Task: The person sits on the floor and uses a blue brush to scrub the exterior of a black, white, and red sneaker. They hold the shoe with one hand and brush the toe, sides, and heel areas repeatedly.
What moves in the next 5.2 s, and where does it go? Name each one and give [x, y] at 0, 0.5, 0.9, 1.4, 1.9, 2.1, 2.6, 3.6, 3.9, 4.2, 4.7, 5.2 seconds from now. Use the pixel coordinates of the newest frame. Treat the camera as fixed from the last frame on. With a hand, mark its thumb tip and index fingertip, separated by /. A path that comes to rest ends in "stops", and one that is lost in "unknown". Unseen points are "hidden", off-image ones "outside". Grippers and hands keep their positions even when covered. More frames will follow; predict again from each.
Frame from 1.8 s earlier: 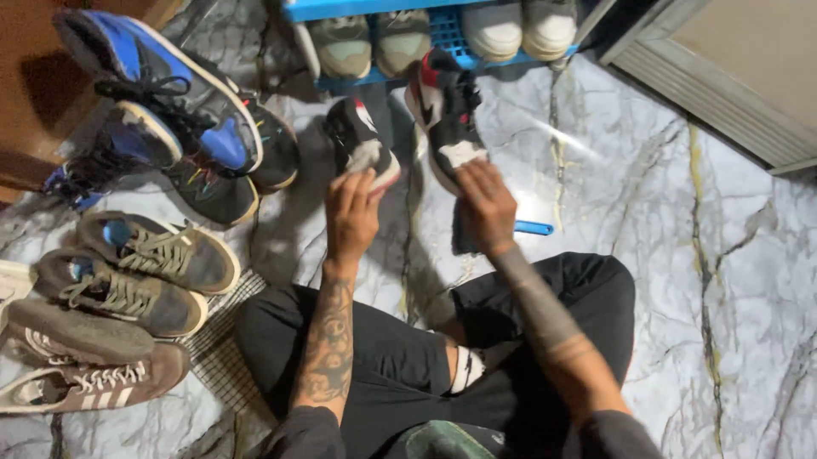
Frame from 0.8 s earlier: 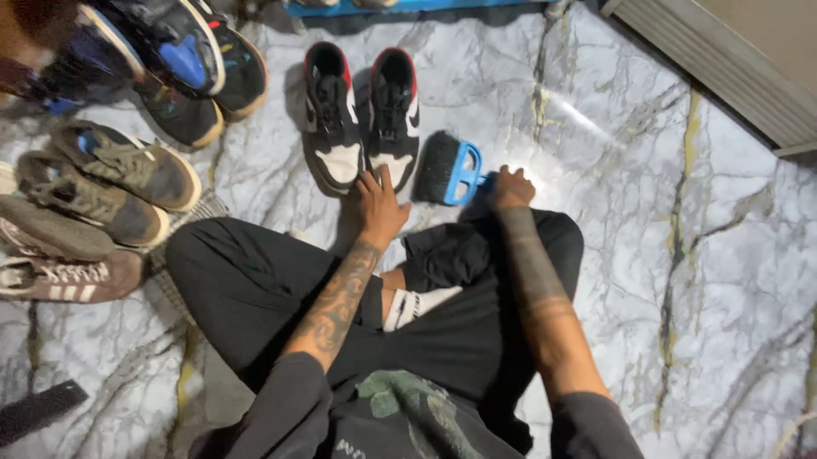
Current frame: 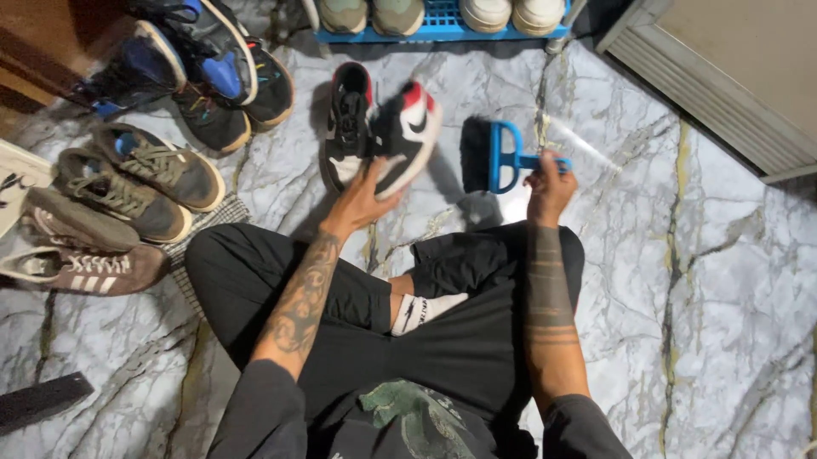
black, white and red sneaker: [406, 138] [418, 175] [419, 178] [423, 160] [437, 164] [445, 169] [433, 172] [442, 171] [440, 176] [447, 173] [402, 161] [409, 157]
blue brush with black bristles: [506, 157] [440, 180] [452, 183] [429, 194] [433, 189] [431, 194] [423, 196] [437, 186] [550, 163] [439, 180] [480, 175] [469, 174]
left hand: [401, 200]/[385, 160] [394, 227]/[383, 180] [393, 229]/[386, 184] [390, 223]/[380, 187] [391, 224]/[388, 210] [394, 219]/[380, 188] [383, 214]/[383, 209] [390, 196]/[385, 183] [393, 192]/[383, 180] [397, 200]/[384, 177] [363, 184]/[345, 161] [385, 191]/[355, 177]
right hand: [544, 153]/[545, 154] [428, 184]/[437, 160] [449, 184]/[459, 173] [427, 201]/[435, 192] [434, 189]/[441, 191] [434, 193]/[438, 199] [424, 191]/[429, 197] [440, 189]/[448, 197] [548, 162]/[556, 170] [441, 189]/[449, 194] [480, 177]/[485, 186] [468, 174]/[474, 182]

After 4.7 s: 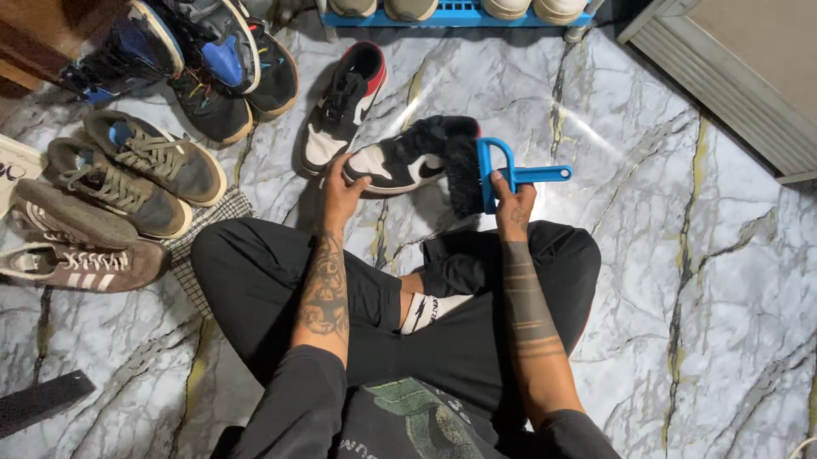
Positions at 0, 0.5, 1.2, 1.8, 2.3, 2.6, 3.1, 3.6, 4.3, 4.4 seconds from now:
black, white and red sneaker: [411, 156] [420, 153] [429, 159] [429, 155] [429, 170] [419, 165] [420, 156] [429, 155] stops
blue brush with black bristles: [495, 175] [484, 176] [488, 165] [541, 164] [551, 173] [456, 181] [454, 177] [429, 192] [468, 165] [535, 153]
left hand: [370, 179]/[351, 154] [395, 188]/[362, 172] [399, 201]/[397, 177] [399, 202]/[398, 179] [373, 197]/[386, 189] [363, 180]/[367, 187] [366, 167]/[372, 160] [364, 167]/[369, 156] [369, 174]/[372, 160] [369, 174]/[372, 161]
right hand: [493, 175]/[498, 184] [483, 174]/[488, 182] [486, 169]/[495, 170] [530, 163]/[535, 167] [552, 170]/[557, 177] [465, 183]/[473, 182] [471, 176]/[478, 167] [441, 207]/[452, 208] [481, 166]/[485, 167] [533, 156]/[541, 158]

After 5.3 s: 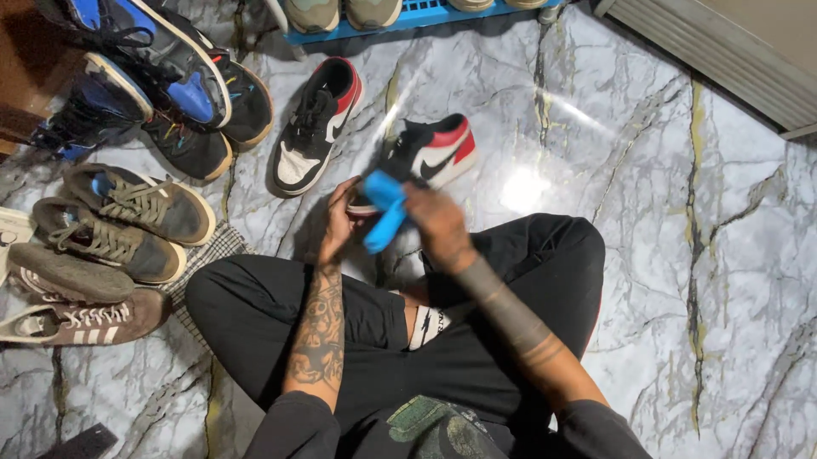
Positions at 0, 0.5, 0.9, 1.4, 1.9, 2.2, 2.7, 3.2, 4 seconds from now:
blue brush with black bristles: [386, 208] [511, 154] [425, 182] [449, 168] [512, 142] [395, 196] [398, 192] [446, 161] [382, 210]
left hand: [354, 191]/[361, 178] [356, 190]/[359, 176] [361, 193]/[363, 176] [354, 186]/[361, 177] [353, 186]/[360, 177] [354, 173]/[363, 179] [345, 181]/[357, 186] [350, 183]/[355, 175] [351, 183]/[358, 178]
right hand: [410, 211]/[402, 198] [520, 173]/[526, 158] [415, 210]/[434, 203] [455, 195]/[458, 188] [509, 170]/[505, 169] [404, 221]/[415, 219] [421, 233]/[417, 213] [455, 196]/[456, 191] [399, 239]/[398, 222]

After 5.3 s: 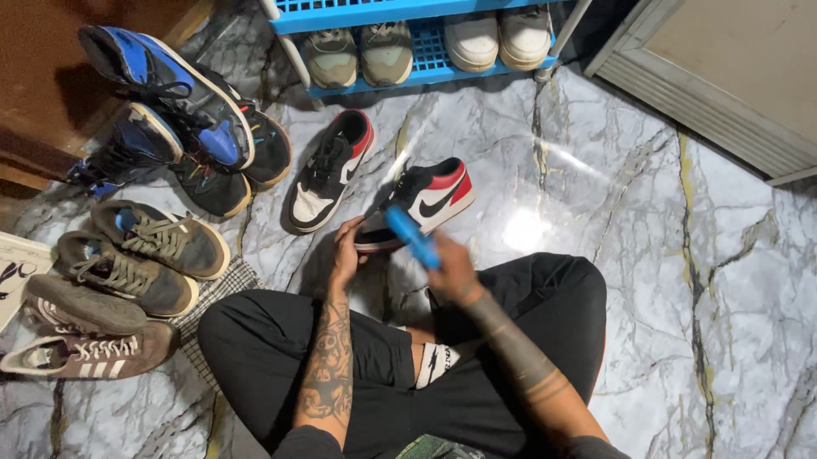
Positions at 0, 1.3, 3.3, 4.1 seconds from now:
blue brush with black bristles: [410, 236] [399, 239] [466, 192] [529, 183]
right hand: [424, 259]/[429, 263] [420, 260]/[422, 263] [460, 213]/[467, 218] [511, 204]/[516, 206]

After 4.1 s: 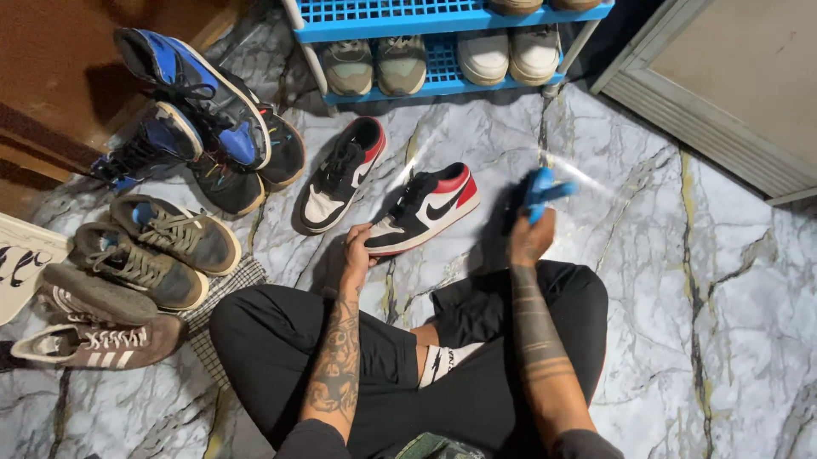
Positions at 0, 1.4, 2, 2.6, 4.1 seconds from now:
blue brush with black bristles: [536, 195] [445, 214] [454, 203] [483, 193] [398, 261]
right hand: [518, 215]/[522, 217] [447, 248]/[456, 238] [462, 231]/[463, 234] [481, 219]/[489, 219] [428, 276]/[429, 269]

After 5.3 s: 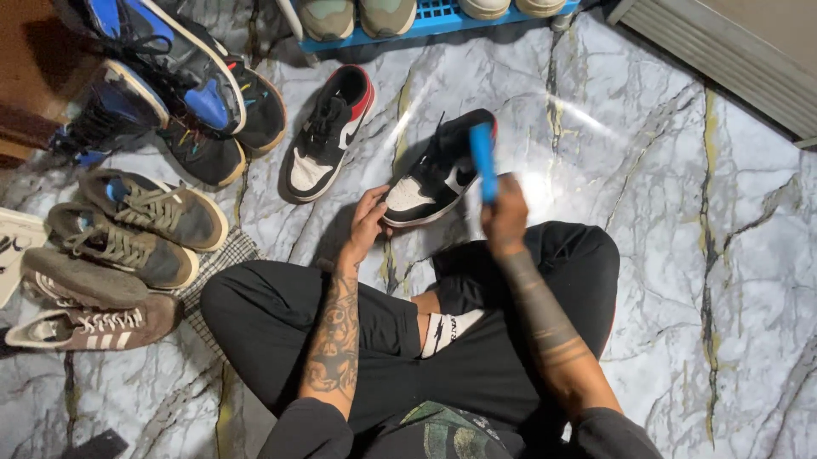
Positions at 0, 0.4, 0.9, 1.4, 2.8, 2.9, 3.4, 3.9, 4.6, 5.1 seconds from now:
black, white and red sneaker: [438, 172] [428, 176] [428, 182] [449, 196] [439, 148] [440, 137] [433, 140] [439, 131] [433, 144] [429, 127]
blue brush with black bristles: [481, 162] [485, 161] [555, 153] [557, 160] [499, 128] [562, 82] [479, 123] [441, 153] [502, 106] [434, 177]
left hand: [385, 202]/[386, 186] [378, 213]/[378, 194] [376, 224]/[376, 207] [408, 226]/[408, 199] [402, 126]/[407, 143] [403, 117]/[407, 132] [404, 133]/[408, 142] [389, 146]/[397, 144] [395, 154]/[407, 137] [394, 145]/[404, 131]
right hand: [483, 193]/[486, 199] [487, 188]/[493, 184] [534, 166]/[546, 179] [543, 169]/[553, 181] [502, 152]/[508, 152] [544, 112]/[550, 109] [482, 146]/[492, 155] [452, 167]/[453, 160] [499, 131]/[501, 132] [452, 185]/[457, 180]

